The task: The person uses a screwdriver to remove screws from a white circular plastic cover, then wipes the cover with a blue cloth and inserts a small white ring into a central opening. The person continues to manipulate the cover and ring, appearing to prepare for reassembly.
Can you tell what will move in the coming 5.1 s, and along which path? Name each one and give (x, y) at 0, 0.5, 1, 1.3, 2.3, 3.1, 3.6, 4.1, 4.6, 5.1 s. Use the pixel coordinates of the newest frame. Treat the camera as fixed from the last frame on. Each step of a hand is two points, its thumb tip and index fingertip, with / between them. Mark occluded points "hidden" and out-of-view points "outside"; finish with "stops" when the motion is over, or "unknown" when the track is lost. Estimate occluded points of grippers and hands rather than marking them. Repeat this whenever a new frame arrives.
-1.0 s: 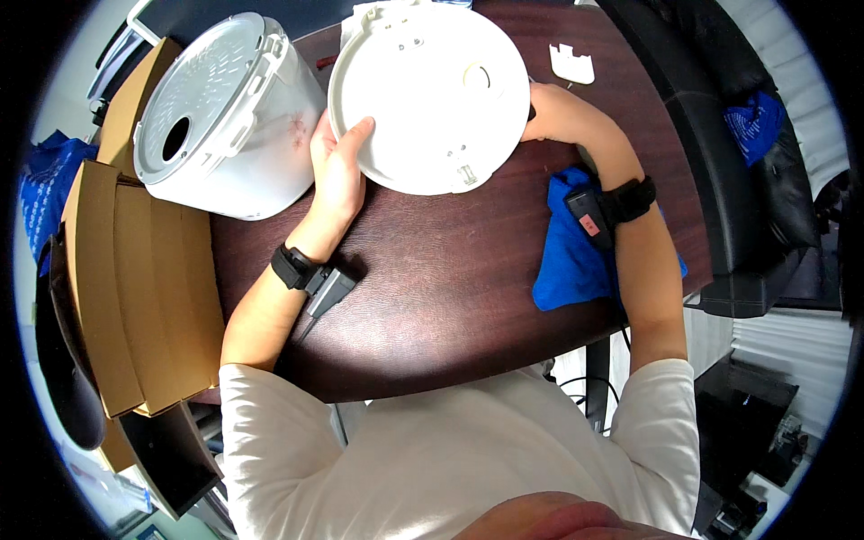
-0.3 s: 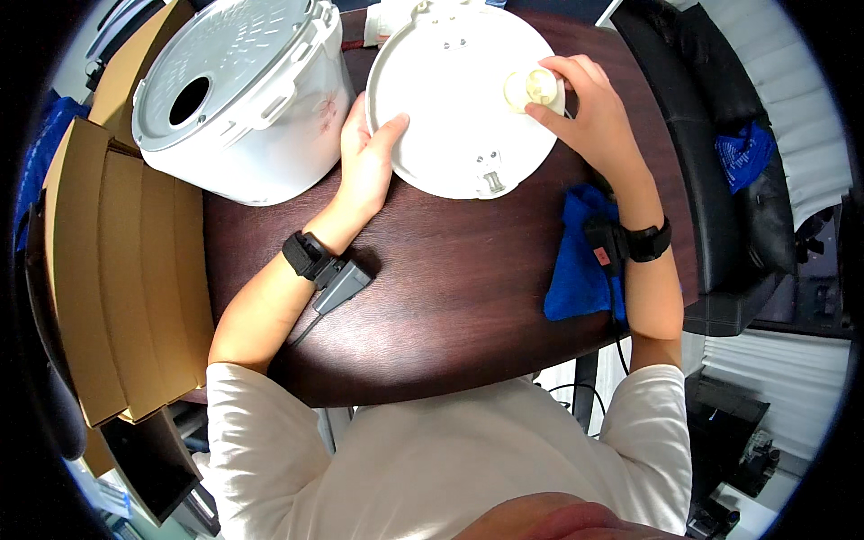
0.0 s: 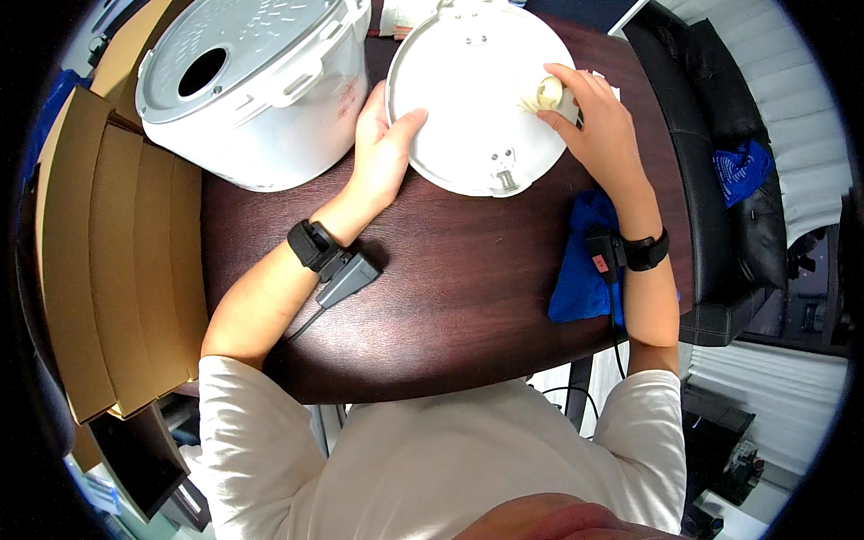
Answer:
small white cylindrical ring insert: (548, 93) (575, 84) (567, 98) (549, 99) (533, 102) (523, 102) (532, 101) (524, 101) (520, 102) (526, 97)
left hand: (424, 108)/(423, 88) (421, 110)/(419, 86) (419, 104)/(420, 82) (416, 96)/(417, 75) (454, 62)/(456, 36) (449, 55)/(453, 29) (443, 49)/(448, 28) (442, 52)/(447, 30) (435, 54)/(438, 31) (441, 55)/(446, 37)
right hand: (540, 115)/(548, 73) (563, 102)/(573, 60) (542, 114)/(566, 82) (533, 123)/(560, 94) (516, 111)/(540, 91) (517, 115)/(528, 88) (510, 110)/(534, 82) (512, 113)/(526, 87) (516, 108)/(519, 84) (514, 109)/(523, 79)

